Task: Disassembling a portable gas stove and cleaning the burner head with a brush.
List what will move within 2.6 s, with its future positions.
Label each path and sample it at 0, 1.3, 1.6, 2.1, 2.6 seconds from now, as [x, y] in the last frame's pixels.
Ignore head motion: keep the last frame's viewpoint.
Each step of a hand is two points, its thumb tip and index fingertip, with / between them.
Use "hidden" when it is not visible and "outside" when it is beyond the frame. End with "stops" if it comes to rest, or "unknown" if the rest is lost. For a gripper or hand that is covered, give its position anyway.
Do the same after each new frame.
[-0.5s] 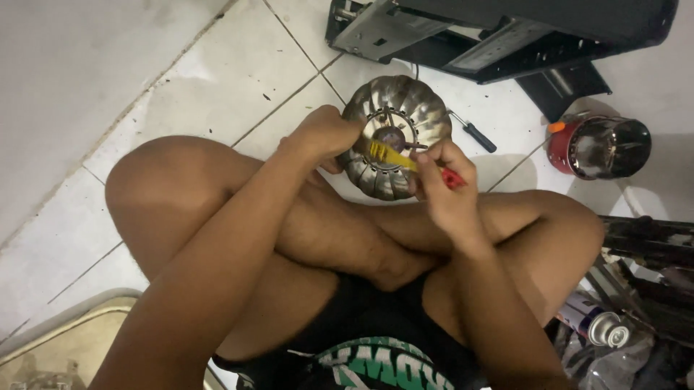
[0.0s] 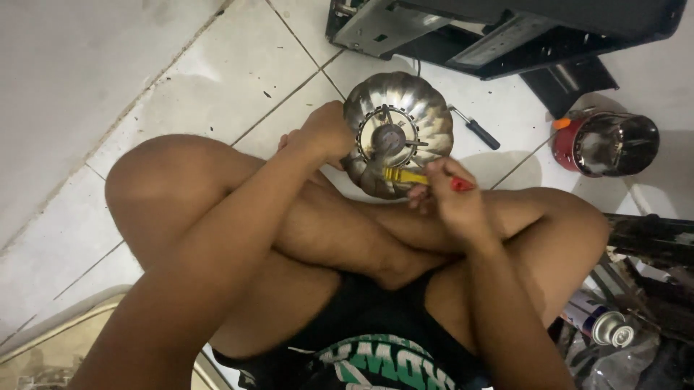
yellow brush with red handle tip: [419, 179] [460, 155] [448, 162] [468, 156] [505, 123]
right hand: [433, 165]/[426, 173] [467, 146]/[454, 156] [460, 144]/[449, 160] [485, 140]/[472, 156] [494, 126]/[485, 134]

